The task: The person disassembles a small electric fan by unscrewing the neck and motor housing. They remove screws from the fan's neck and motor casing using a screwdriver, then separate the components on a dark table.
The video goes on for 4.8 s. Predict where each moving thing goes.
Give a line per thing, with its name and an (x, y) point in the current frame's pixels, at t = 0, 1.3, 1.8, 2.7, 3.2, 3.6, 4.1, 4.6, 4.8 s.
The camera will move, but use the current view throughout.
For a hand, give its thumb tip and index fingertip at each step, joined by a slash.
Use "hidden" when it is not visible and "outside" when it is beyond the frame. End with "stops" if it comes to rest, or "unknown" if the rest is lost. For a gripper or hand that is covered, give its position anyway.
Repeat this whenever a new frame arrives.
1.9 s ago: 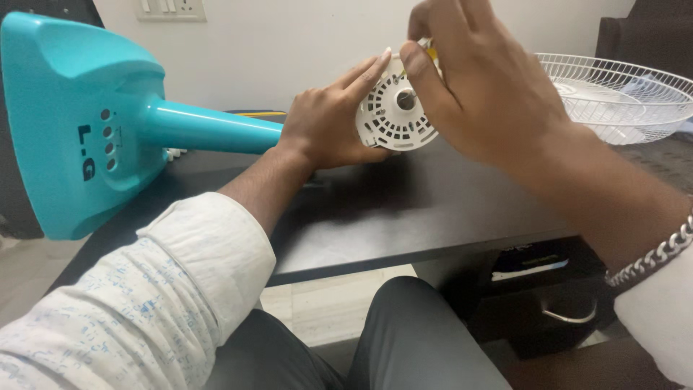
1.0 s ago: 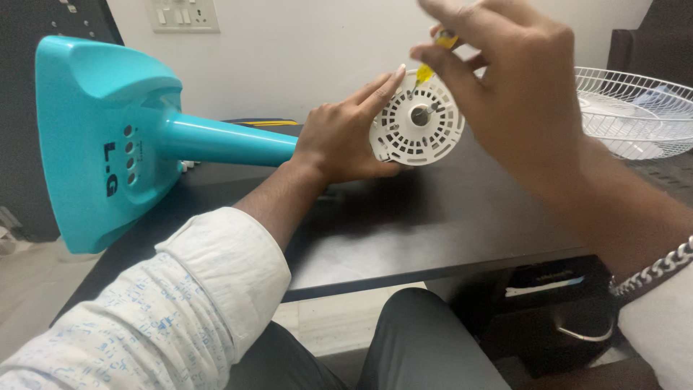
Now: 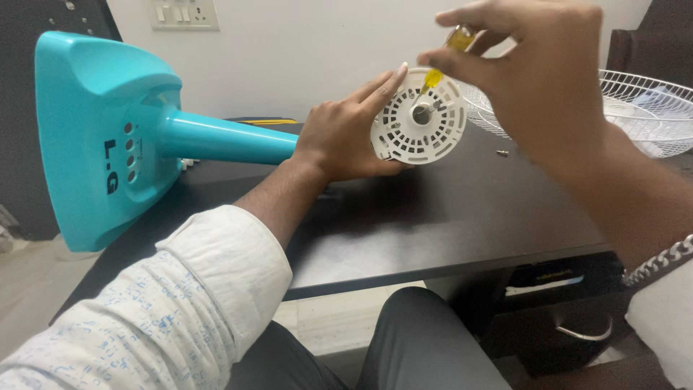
yellow-handled screwdriver: (443, 64) (472, 53) (451, 68) (443, 55) (427, 60) (429, 61) (426, 55) (426, 56) (430, 52)
right hand: (438, 50)/(447, 24) (452, 45)/(456, 48) (429, 69)/(447, 53) (448, 34)/(444, 25) (431, 59)/(424, 25) (426, 50)/(425, 26) (432, 40)/(428, 25) (435, 41)/(428, 16) (444, 40)/(431, 14)

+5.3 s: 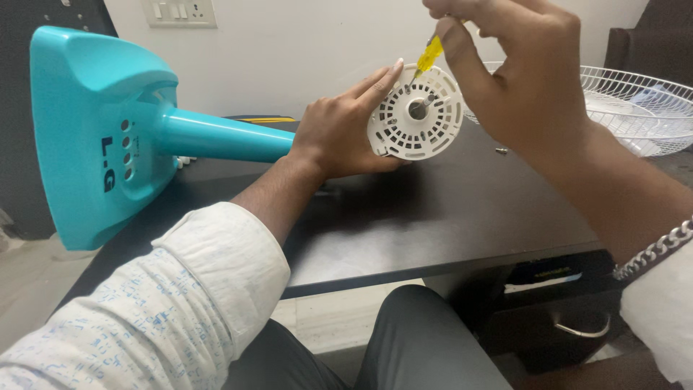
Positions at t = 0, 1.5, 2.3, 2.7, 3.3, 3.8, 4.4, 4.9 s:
yellow-handled screwdriver: (433, 49) (437, 90) (439, 66) (431, 90) (437, 81) (447, 78) (450, 62) (454, 62)
right hand: (458, 31)/(441, 11) (437, 104)/(437, 69) (430, 79)/(429, 49) (425, 102)/(428, 81) (447, 89)/(439, 50) (443, 70)/(449, 42) (464, 55)/(456, 22) (466, 51)/(457, 27)

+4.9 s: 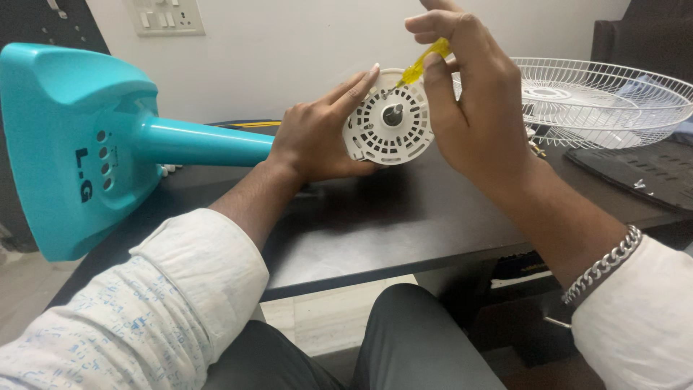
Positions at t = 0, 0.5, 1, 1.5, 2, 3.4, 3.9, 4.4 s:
yellow-handled screwdriver: (420, 66) (407, 76) (405, 83) (409, 76) (415, 70) (415, 68) (400, 72) (406, 71)
right hand: (431, 55)/(420, 32) (403, 69)/(392, 43) (399, 94)/(417, 43) (422, 82)/(401, 40) (415, 70)/(410, 31) (386, 100)/(417, 74) (391, 100)/(399, 73) (389, 95)/(408, 74)

